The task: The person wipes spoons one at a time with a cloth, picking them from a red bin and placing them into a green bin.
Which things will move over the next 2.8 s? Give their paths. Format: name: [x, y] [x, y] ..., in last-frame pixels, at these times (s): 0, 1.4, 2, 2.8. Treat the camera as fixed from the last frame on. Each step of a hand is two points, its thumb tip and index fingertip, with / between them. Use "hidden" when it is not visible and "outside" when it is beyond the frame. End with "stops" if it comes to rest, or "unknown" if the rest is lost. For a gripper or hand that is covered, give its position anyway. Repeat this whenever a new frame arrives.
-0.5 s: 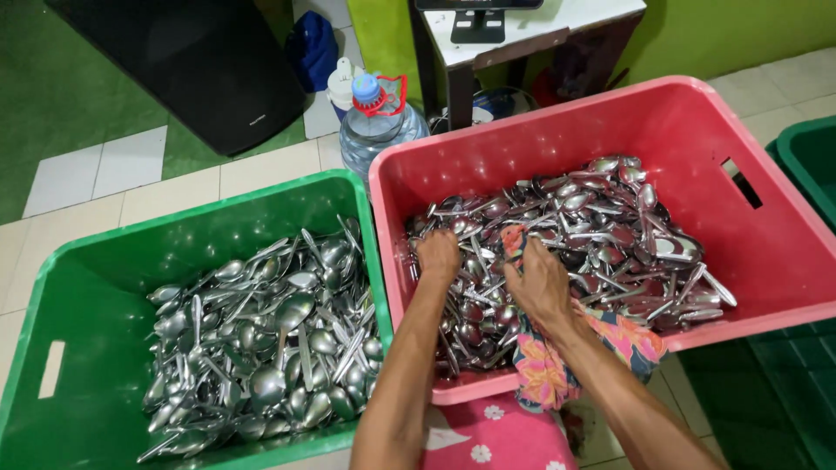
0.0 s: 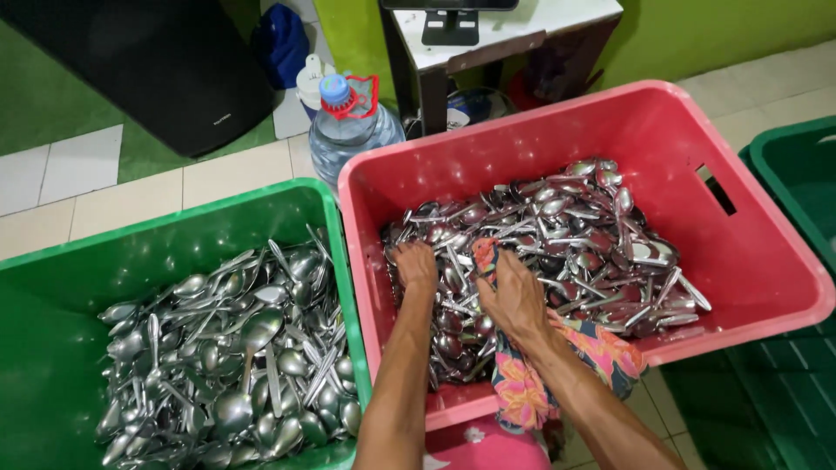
floral cloth: [538, 355] [531, 376] [530, 372] [526, 341]
left hand: [423, 257]/[415, 245] [461, 312]/[467, 325] [460, 319]/[460, 323] [466, 308]/[479, 321]
right hand: [483, 277]/[501, 251] [473, 287]/[473, 268] [487, 277]/[476, 263] [540, 230]/[504, 226]

